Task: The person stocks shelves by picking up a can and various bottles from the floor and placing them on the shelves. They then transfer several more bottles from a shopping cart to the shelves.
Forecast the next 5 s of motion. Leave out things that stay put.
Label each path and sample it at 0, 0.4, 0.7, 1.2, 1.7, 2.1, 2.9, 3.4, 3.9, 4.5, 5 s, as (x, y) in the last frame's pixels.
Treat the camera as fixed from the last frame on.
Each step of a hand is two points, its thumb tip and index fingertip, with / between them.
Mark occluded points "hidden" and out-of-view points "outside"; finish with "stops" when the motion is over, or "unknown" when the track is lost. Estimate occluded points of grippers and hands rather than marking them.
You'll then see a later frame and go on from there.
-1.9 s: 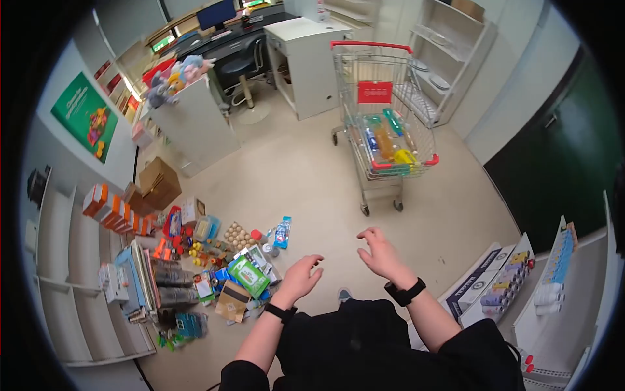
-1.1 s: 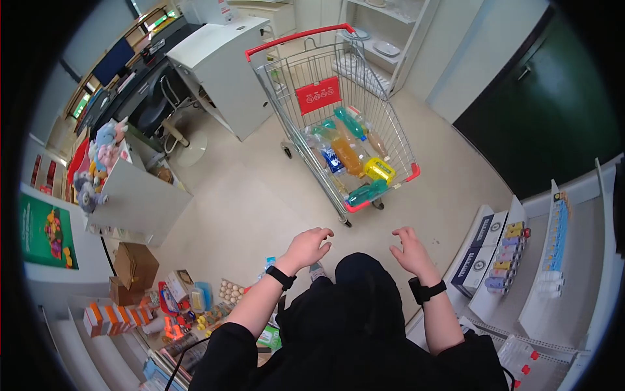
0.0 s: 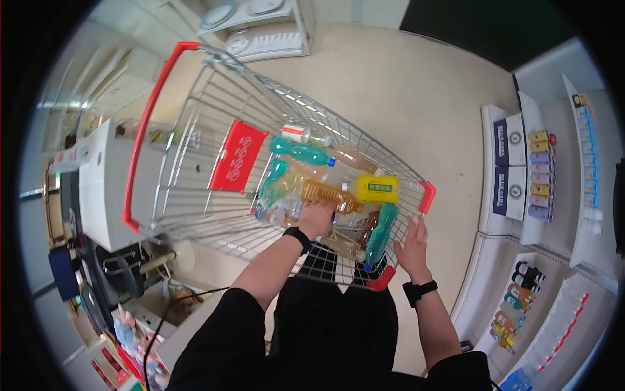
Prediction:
orange juice bottle: (330, 197) (332, 197) (329, 197) (295, 213) (309, 240) (323, 276) outside outside outside stops
large yellow-label bottle with white cap: (374, 189) (374, 189) (374, 189) (379, 188) (376, 191) (397, 226) outside outside outside outside outside
left hand: (329, 224)/(330, 212) (336, 209)/(345, 191) (332, 207)/(341, 190) (287, 223)/(302, 199) (297, 252)/(321, 224) (313, 305)/(322, 263) outside outside outside/(466, 389) outside outside/(457, 390)
right hand: (395, 244)/(403, 223) (389, 235)/(404, 217) (391, 234)/(402, 215) (350, 188)/(349, 187) (357, 208)/(351, 195) (393, 229)/(399, 219) outside outside outside outside outside

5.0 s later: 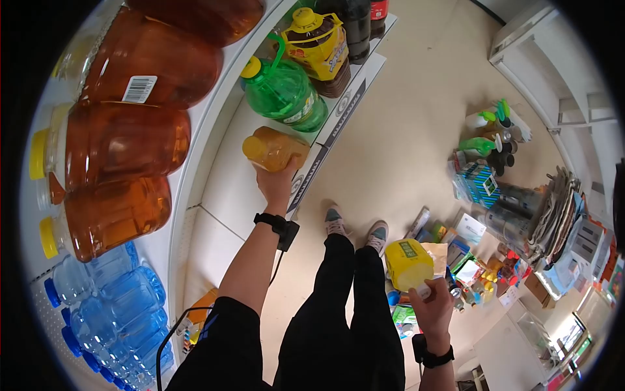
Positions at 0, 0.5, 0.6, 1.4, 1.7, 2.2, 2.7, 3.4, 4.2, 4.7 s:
large yellow-label bottle with white cap: (409, 266) (404, 266) (401, 267) (300, 224) (264, 178) (264, 175) (245, 174) (259, 141) (255, 116) hidden
left hand: (295, 158)/(266, 150) (293, 151)/(260, 140) (297, 157)/(262, 146) (310, 230)/(276, 211) (283, 185)/(249, 179) (284, 188)/(252, 177) (261, 184)/(230, 181) (258, 147)/(235, 130) (268, 164)/(273, 160) (387, 341)/(397, 328)
right hand: (413, 291)/(426, 287) (406, 290)/(419, 287) (401, 291)/(414, 286) (323, 284)/(329, 264) (367, 288)/(369, 277) (370, 297)/(372, 287) (382, 297)/(384, 288) (387, 300)/(389, 292) (388, 311)/(391, 304) outside

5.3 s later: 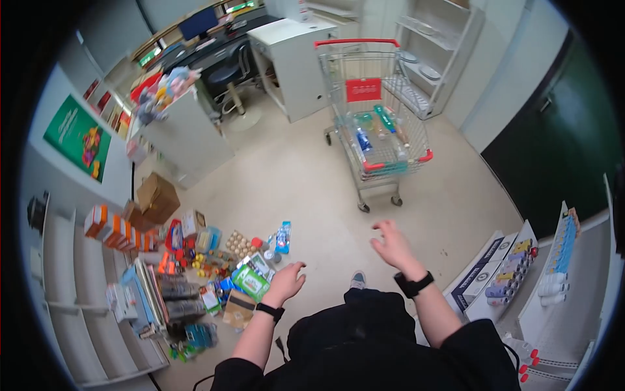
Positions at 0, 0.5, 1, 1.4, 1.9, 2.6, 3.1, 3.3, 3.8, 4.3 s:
pale yellow drink bottle with white cap: hidden (359, 161) (359, 161) (359, 161) (359, 151) (357, 144) stops
green bottle with blue cap: (385, 119) (385, 119) (385, 119) (385, 119) (385, 119) (385, 121) (382, 139) (385, 143) (382, 147) hidden
clear water bottle with red cap: hidden (343, 121) (343, 121) (343, 121) (343, 121) (343, 121) (343, 121) (345, 121) (358, 121) (412, 118)
left hand: (304, 276)/(303, 266) (374, 189)/(377, 184) (360, 150)/(364, 146) (367, 140)/(365, 139) (372, 133)/(371, 131) (377, 128)/(377, 123) (379, 139)/(375, 131) (379, 143)/(378, 133) (378, 147)/(376, 138) (417, 115)/(422, 110)
right hand: (373, 241)/(375, 229) (429, 201)/(432, 195) (390, 141)/(390, 139) (366, 154)/(367, 151) (362, 150)/(364, 148) (383, 122)/(386, 110) (377, 123)/(375, 130) (350, 116)/(353, 114) (366, 110)/(364, 114) (418, 113)/(429, 111)

